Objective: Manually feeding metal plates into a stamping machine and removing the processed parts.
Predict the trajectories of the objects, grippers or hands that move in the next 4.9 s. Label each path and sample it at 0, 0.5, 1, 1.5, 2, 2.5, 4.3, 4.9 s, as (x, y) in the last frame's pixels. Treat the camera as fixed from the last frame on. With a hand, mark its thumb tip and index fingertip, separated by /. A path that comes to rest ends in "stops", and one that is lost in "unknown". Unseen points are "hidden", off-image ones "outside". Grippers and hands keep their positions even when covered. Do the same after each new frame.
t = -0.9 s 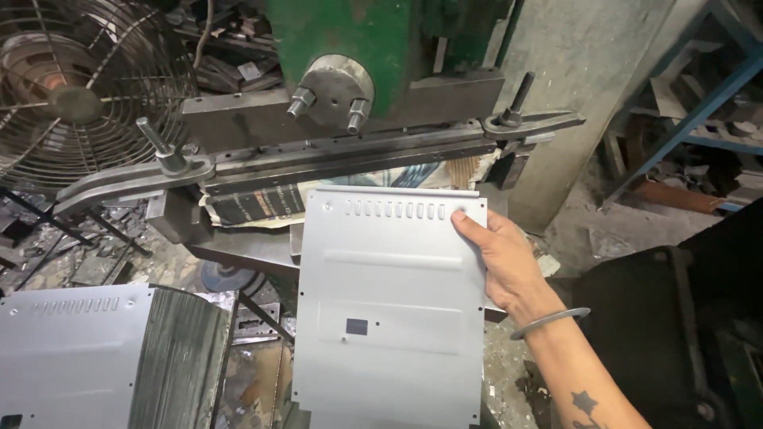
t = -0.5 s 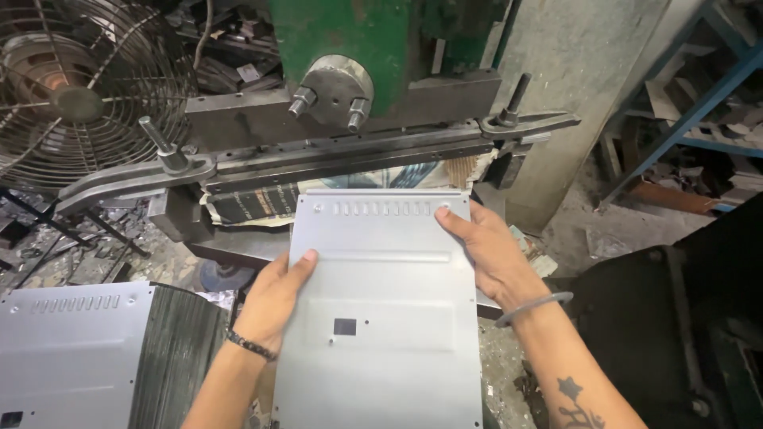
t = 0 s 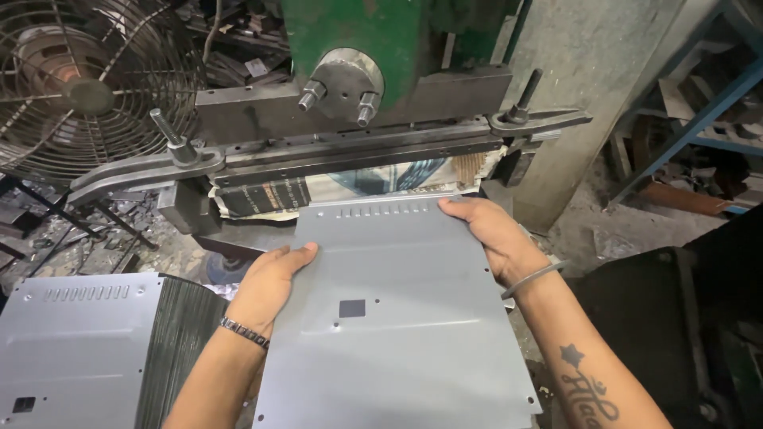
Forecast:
grey metal plate with vent slots: (387, 304) (391, 307) (381, 296) (366, 245) (361, 304) (389, 220) (382, 358) (382, 358)
left hand: (312, 246)/(325, 252) (315, 248)/(328, 254) (293, 248)/(319, 243) (282, 304)/(299, 281) (230, 263)/(277, 260) (328, 227)/(336, 214) unknown
right hand: (444, 202)/(430, 214) (436, 205)/(425, 214) (444, 204)/(436, 202) (482, 303)/(468, 270) (466, 288)/(446, 279) (455, 246)/(444, 239) unknown

